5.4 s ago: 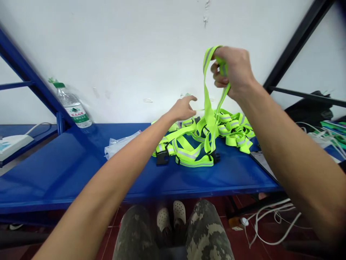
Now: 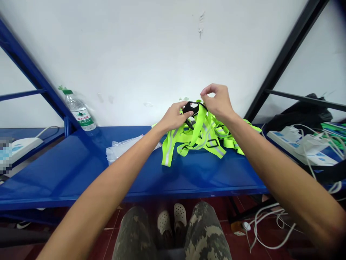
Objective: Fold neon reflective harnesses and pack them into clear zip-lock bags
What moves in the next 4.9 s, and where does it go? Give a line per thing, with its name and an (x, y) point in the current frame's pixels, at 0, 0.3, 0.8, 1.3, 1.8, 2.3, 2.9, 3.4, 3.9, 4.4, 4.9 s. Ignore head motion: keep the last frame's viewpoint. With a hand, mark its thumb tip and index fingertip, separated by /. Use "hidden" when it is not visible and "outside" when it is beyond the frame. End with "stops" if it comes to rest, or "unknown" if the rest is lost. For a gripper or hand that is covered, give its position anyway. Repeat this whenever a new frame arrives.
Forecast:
neon reflective harness with black buckle: (195, 131) (188, 131) (189, 130) (193, 143) (189, 149) (186, 147) (187, 148) (188, 152) (188, 153) (189, 153) (194, 154)
left hand: (194, 113)/(197, 107) (189, 106)/(194, 102) (153, 95)/(157, 96) (181, 145)/(180, 140) (172, 140)/(176, 136) (166, 120)/(166, 116) (176, 137)/(175, 128) (174, 126)/(176, 128) (174, 124)/(177, 128) (178, 127)/(182, 132) (173, 151)/(180, 137)
right hand: (200, 95)/(200, 95) (189, 118)/(191, 115) (228, 101)/(223, 98) (212, 143)/(204, 133) (206, 146)/(199, 136) (180, 134)/(183, 122) (186, 134)/(186, 132) (188, 133)/(187, 131) (187, 133)/(185, 132) (186, 134)/(184, 134) (189, 134)/(191, 133)

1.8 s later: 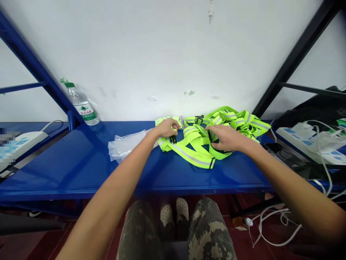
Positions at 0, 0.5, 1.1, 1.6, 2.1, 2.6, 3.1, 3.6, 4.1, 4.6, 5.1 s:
neon reflective harness with black buckle: (194, 144) (191, 142) (192, 144) (193, 148) (194, 148) (194, 149) (200, 150) (192, 130) (196, 132) (205, 131) (196, 127)
left hand: (177, 135)/(180, 131) (171, 115)/(170, 110) (181, 132)/(180, 123) (179, 120)/(181, 123) (179, 118)/(182, 123) (183, 122)/(187, 127) (177, 146)/(185, 133) (164, 101)/(163, 101) (177, 100)/(177, 97) (186, 112)/(185, 106) (183, 97)/(185, 96)
right hand: (212, 142)/(205, 132) (186, 129)/(188, 117) (191, 129)/(191, 127) (194, 128)/(192, 126) (193, 128)/(190, 127) (191, 129)/(189, 129) (195, 129)/(196, 128) (221, 120)/(226, 118) (203, 123)/(206, 122) (214, 106)/(215, 106) (221, 120)/(230, 122)

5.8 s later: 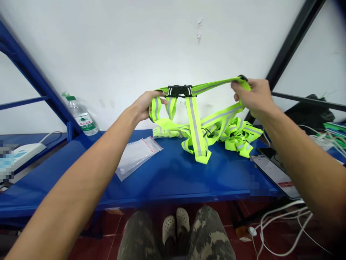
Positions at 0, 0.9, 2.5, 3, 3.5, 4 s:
neon reflective harness with black buckle: (196, 119) (185, 122) (186, 128) (186, 139) (184, 94) (183, 143)
right hand: (230, 86)/(231, 91) (203, 103)/(206, 97) (227, 108)/(229, 110) unknown

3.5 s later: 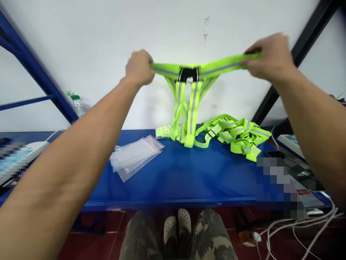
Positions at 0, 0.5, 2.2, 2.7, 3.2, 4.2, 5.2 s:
neon reflective harness with black buckle: (188, 94) (187, 144) (191, 150) (198, 119) (198, 126) (190, 148) (188, 147)
left hand: (153, 76)/(150, 75) (149, 160)/(159, 157) (185, 147)/(177, 130) (180, 140)/(165, 124) (161, 135)/(157, 137) (169, 171)/(168, 154) (197, 163)/(195, 151)

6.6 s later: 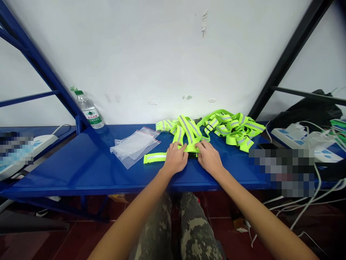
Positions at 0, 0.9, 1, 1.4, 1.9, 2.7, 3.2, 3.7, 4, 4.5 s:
left hand: (186, 152)/(187, 145) (189, 152)/(186, 141) (189, 151)/(184, 139) (179, 159)/(174, 160) (173, 147)/(169, 144) (176, 140)/(171, 146) (168, 142)/(166, 146) (186, 147)/(193, 145) (190, 152)/(193, 148) (188, 151)/(185, 138)
right hand: (201, 152)/(196, 148) (194, 155)/(186, 149) (194, 155)/(186, 149) (197, 156)/(185, 149) (196, 155)/(186, 148) (195, 154)/(185, 149) (194, 154)/(185, 149) (194, 153)/(187, 150) (195, 153)/(192, 142) (195, 150)/(191, 143)

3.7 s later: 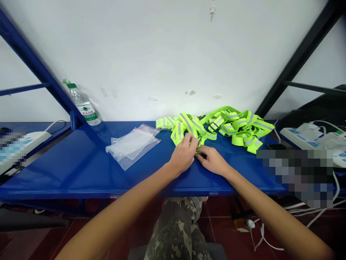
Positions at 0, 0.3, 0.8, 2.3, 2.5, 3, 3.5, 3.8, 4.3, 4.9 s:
neon reflective harness with black buckle: (189, 134) (190, 134) (191, 135) (186, 139) (185, 139) (188, 141) (191, 141) (190, 141) (190, 142) (187, 141)
left hand: (189, 148)/(196, 146) (193, 154)/(197, 149) (191, 153)/(188, 137) (185, 158)/(183, 148) (189, 166)/(186, 148) (186, 155)/(186, 147) (186, 147)/(186, 145) (186, 147)/(183, 140) (184, 148)/(184, 146) (186, 161)/(187, 151)
right hand: (197, 154)/(189, 151) (198, 155)/(195, 143) (199, 151)/(195, 144) (197, 162)/(187, 154) (197, 159)/(190, 153) (199, 155)/(194, 151) (199, 151)/(196, 152) (200, 150)/(197, 146) (198, 155)/(193, 152) (197, 157)/(192, 152)

